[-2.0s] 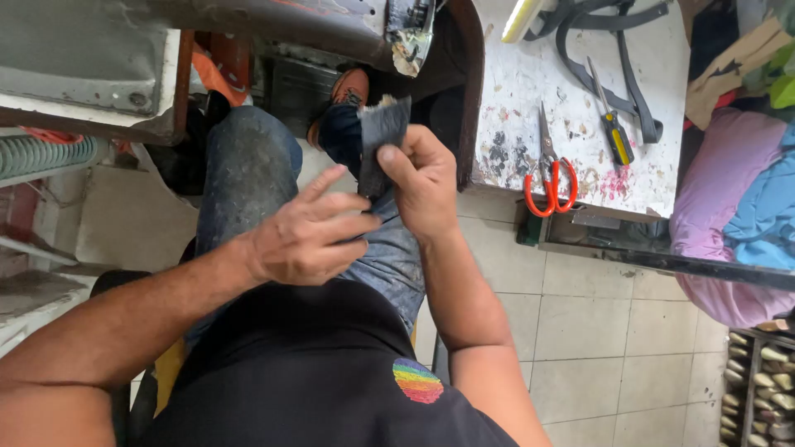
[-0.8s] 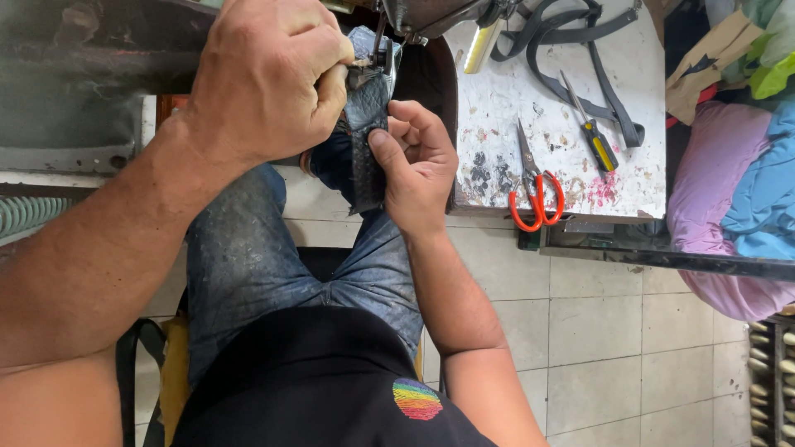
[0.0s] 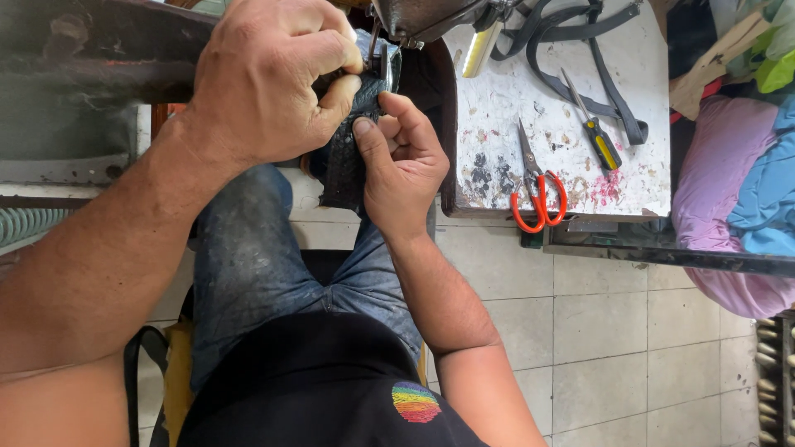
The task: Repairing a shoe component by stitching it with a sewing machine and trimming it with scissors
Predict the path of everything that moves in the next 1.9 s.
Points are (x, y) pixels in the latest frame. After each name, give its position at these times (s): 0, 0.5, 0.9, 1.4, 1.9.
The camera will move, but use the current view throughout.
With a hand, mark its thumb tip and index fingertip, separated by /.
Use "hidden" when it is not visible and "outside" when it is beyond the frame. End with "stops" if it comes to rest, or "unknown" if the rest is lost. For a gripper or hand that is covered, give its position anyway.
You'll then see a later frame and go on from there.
left hand: (345, 66)/(339, 74) (348, 68)/(345, 75) (350, 64)/(346, 72) (357, 72)/(349, 63) (363, 76)/(347, 68)

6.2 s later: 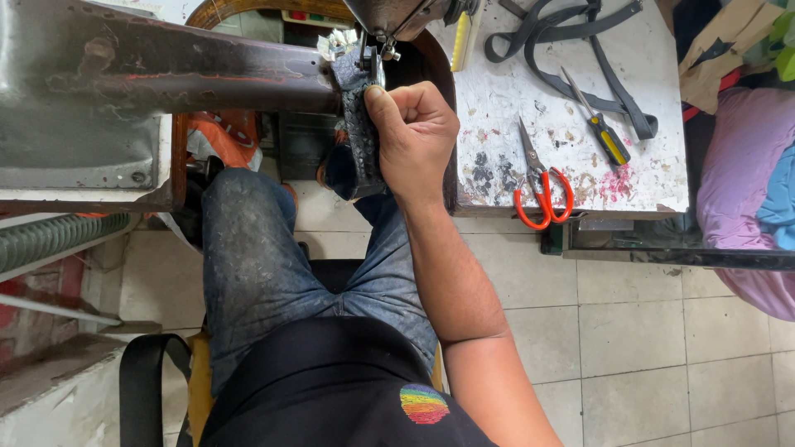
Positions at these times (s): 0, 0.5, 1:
black leather shoe strap: (359, 127) (360, 126) (376, 107)
right hand: (375, 88)/(387, 111) (372, 89)/(387, 114) (395, 96)/(387, 97)

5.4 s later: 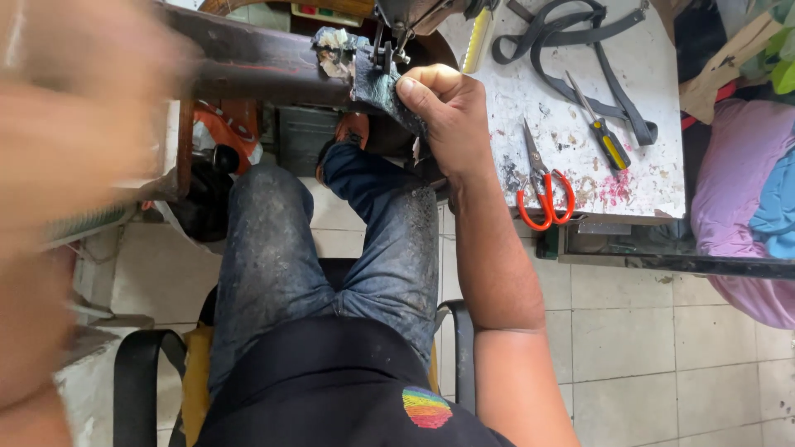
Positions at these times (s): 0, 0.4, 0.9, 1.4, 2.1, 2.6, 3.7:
black leather shoe strap: (388, 99) (392, 99) (391, 100) (393, 98) (394, 93) (397, 88) (404, 90)
left hand: (188, 60)/outside (383, 77)/(360, 59) (381, 78)/(358, 60) (382, 80)/(361, 55) (379, 84)/(362, 53) (381, 76)/(359, 49) (382, 76)/(360, 47)
right hand: (399, 85)/(397, 91) (402, 76)/(404, 90) (401, 76)/(405, 90) (404, 74)/(405, 89) (404, 68)/(406, 83) (404, 62)/(407, 77) (397, 62)/(402, 62)

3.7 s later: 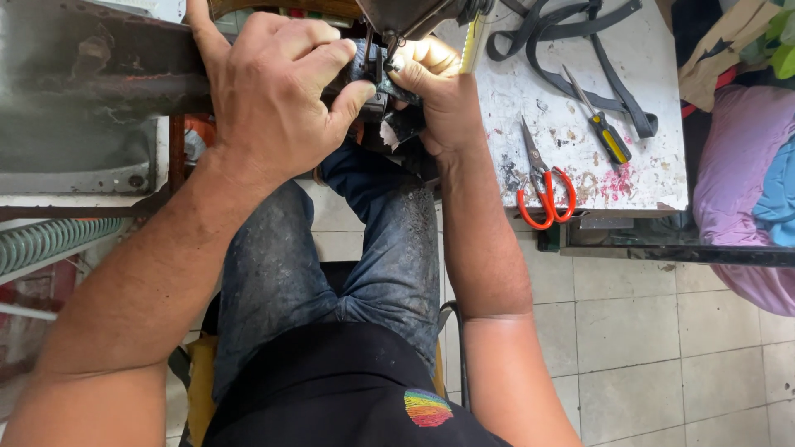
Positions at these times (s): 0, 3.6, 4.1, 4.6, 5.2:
black leather shoe strap: (397, 94) (395, 83) (396, 84) (398, 58) (285, 39)
right hand: (389, 67)/(394, 65) (386, 55)/(393, 57) (386, 64)/(390, 61) (386, 34)/(384, 15) (420, 107)/(425, 97)

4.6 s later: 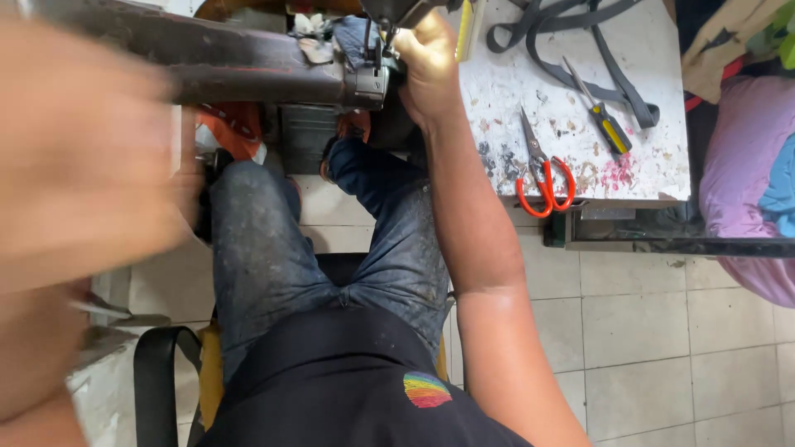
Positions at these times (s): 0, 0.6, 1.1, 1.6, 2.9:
black leather shoe strap: (395, 60) (285, 41) (289, 40) (290, 39) (316, 46)
left hand: (272, 129)/(269, 108) (342, 89)/(352, 100) (345, 75)/(329, 110) (340, 71)/(331, 108) (351, 69)/(345, 74)
right hand: (384, 36)/(382, 19) (418, 107)/(421, 96) (427, 120)/(430, 114) stops

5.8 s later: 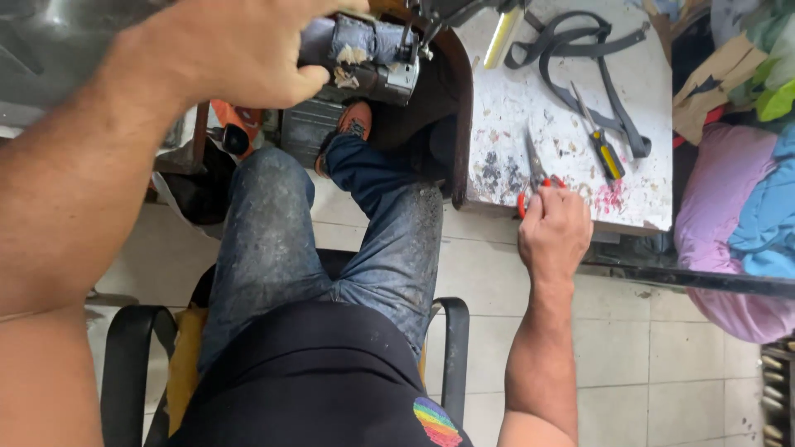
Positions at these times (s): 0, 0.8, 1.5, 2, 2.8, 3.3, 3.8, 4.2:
black leather shoe strap: (325, 40) (325, 28) (327, 31) (316, 30) (352, 157) (379, 149) (382, 132) (380, 127)
red-handled scissors: (539, 178) (391, 159) (385, 142) (380, 153) (530, 163) stops
left hand: (318, 70)/(359, 1) (345, 81)/(342, 95) (345, 82)/(337, 97) (328, 89)/(327, 104) (325, 251)/(329, 242) (373, 123)/(368, 99) unknown
right hand: (537, 197)/(536, 197) (381, 184)/(376, 159) (387, 163)/(376, 157) (357, 178)/(376, 167) (347, 156)/(347, 159) (391, 141)/(398, 134) (391, 114)/(411, 96) (393, 105)/(408, 98)

